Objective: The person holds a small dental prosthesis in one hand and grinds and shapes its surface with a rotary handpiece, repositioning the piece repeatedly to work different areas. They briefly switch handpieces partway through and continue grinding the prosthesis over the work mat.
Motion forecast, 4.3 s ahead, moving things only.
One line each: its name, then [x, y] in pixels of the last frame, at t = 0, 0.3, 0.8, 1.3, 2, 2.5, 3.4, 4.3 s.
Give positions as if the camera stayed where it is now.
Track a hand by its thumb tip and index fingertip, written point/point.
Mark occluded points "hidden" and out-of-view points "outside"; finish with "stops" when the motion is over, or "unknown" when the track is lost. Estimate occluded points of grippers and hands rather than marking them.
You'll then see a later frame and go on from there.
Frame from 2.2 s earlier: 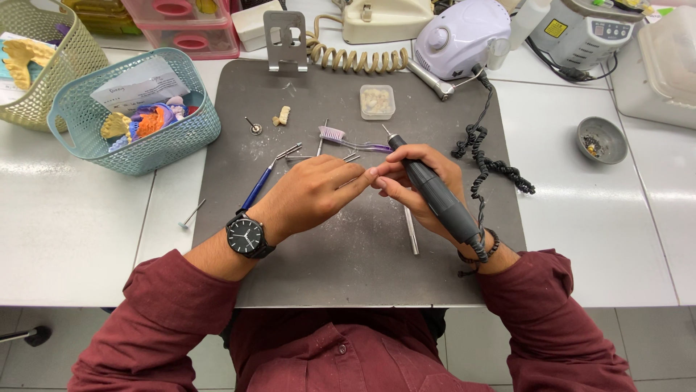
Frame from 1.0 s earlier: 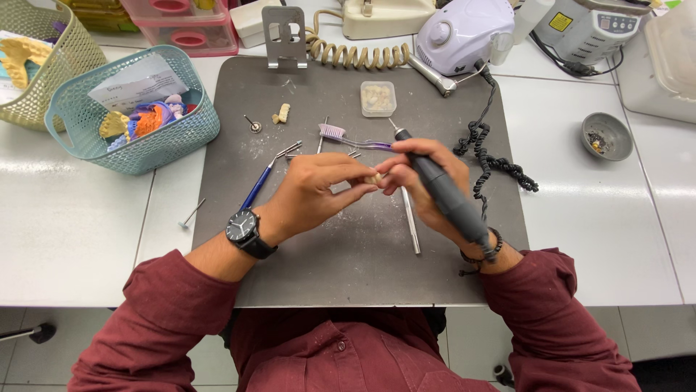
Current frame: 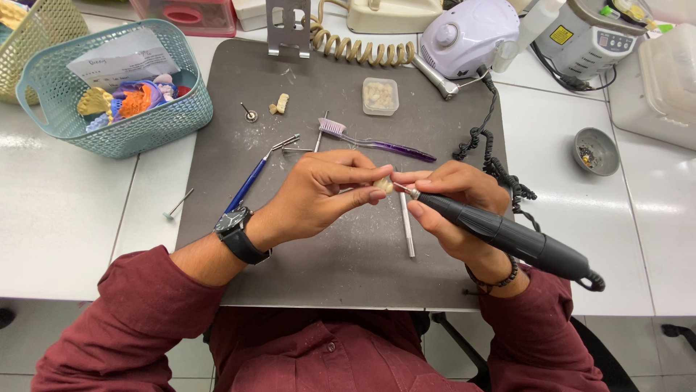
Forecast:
black rotary handpiece: [500, 233] [493, 231] [491, 232] [487, 236] [465, 253] [480, 246] [474, 249] [474, 249]
left hand: [379, 196]/[393, 172] [380, 194]/[395, 170] [376, 189]/[392, 169] [373, 189]/[384, 168] [374, 191]/[378, 177] [373, 189]/[384, 168] [370, 187]/[381, 168] [374, 191]/[379, 171]
right hand: [413, 199]/[421, 186] [408, 199]/[417, 183] [402, 199]/[413, 184] [405, 199]/[417, 183] [391, 204]/[405, 190] [399, 202]/[412, 188] [395, 207]/[408, 192] [399, 202]/[411, 188]

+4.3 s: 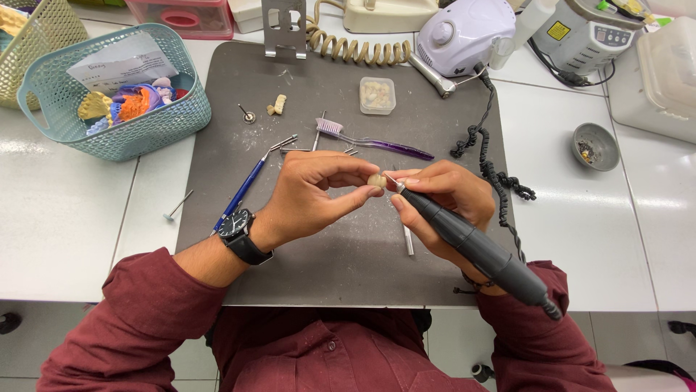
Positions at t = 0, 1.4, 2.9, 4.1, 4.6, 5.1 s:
black rotary handpiece: [473, 246] [478, 243] [480, 238] [484, 241] [486, 239] [458, 261]
left hand: [373, 190]/[377, 169] [369, 190]/[377, 170] [372, 192]/[376, 174] [372, 190]/[376, 174] [373, 196]/[374, 180] [377, 202]/[374, 189]

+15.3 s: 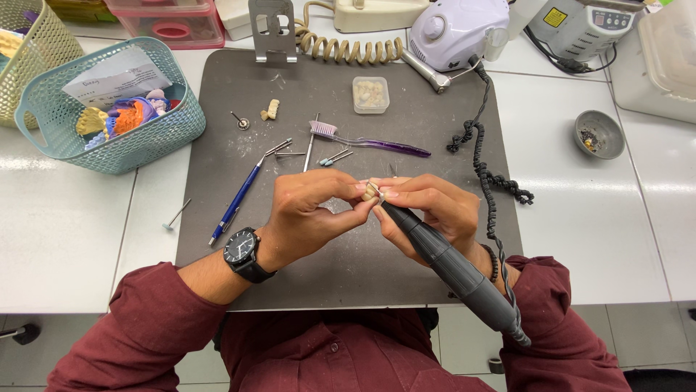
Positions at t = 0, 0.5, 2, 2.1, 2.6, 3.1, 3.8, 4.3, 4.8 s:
black rotary handpiece: [449, 265] [467, 257] [461, 256] [460, 257] [459, 259] [453, 261] [471, 253] [458, 255] [460, 260]
small ivory dental prosthesis: [370, 192] [371, 188] [368, 186] [368, 185] [368, 186] [368, 187] [377, 187] [372, 177] [371, 177]
left hand: [370, 200]/[364, 191] [368, 195]/[369, 178] [368, 195]/[368, 177] [367, 194]/[368, 178] [368, 196]/[369, 179] [367, 194]/[364, 184] [364, 194]/[371, 181] [364, 191]/[370, 168] [364, 187]/[368, 170]
right hand: [377, 212]/[386, 195] [391, 203]/[403, 191] [384, 209]/[396, 190] [383, 208]/[397, 190] [381, 209]/[392, 191] [382, 209]/[396, 192] [394, 207]/[409, 191] [384, 209]/[398, 191] [385, 209]/[405, 190]

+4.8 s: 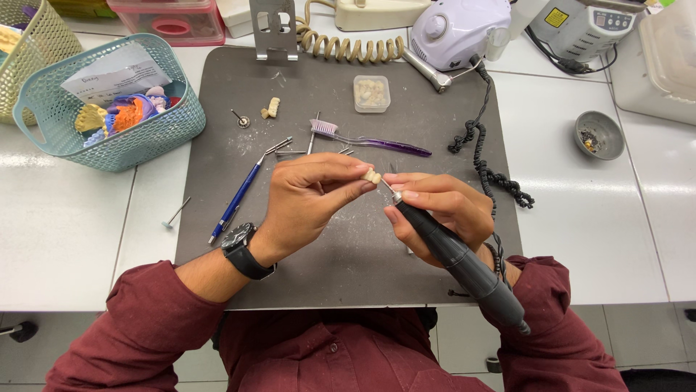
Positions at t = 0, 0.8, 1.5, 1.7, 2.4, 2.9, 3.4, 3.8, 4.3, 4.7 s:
black rotary handpiece: [460, 260] [463, 246] [462, 248] [453, 252] [456, 255] stops

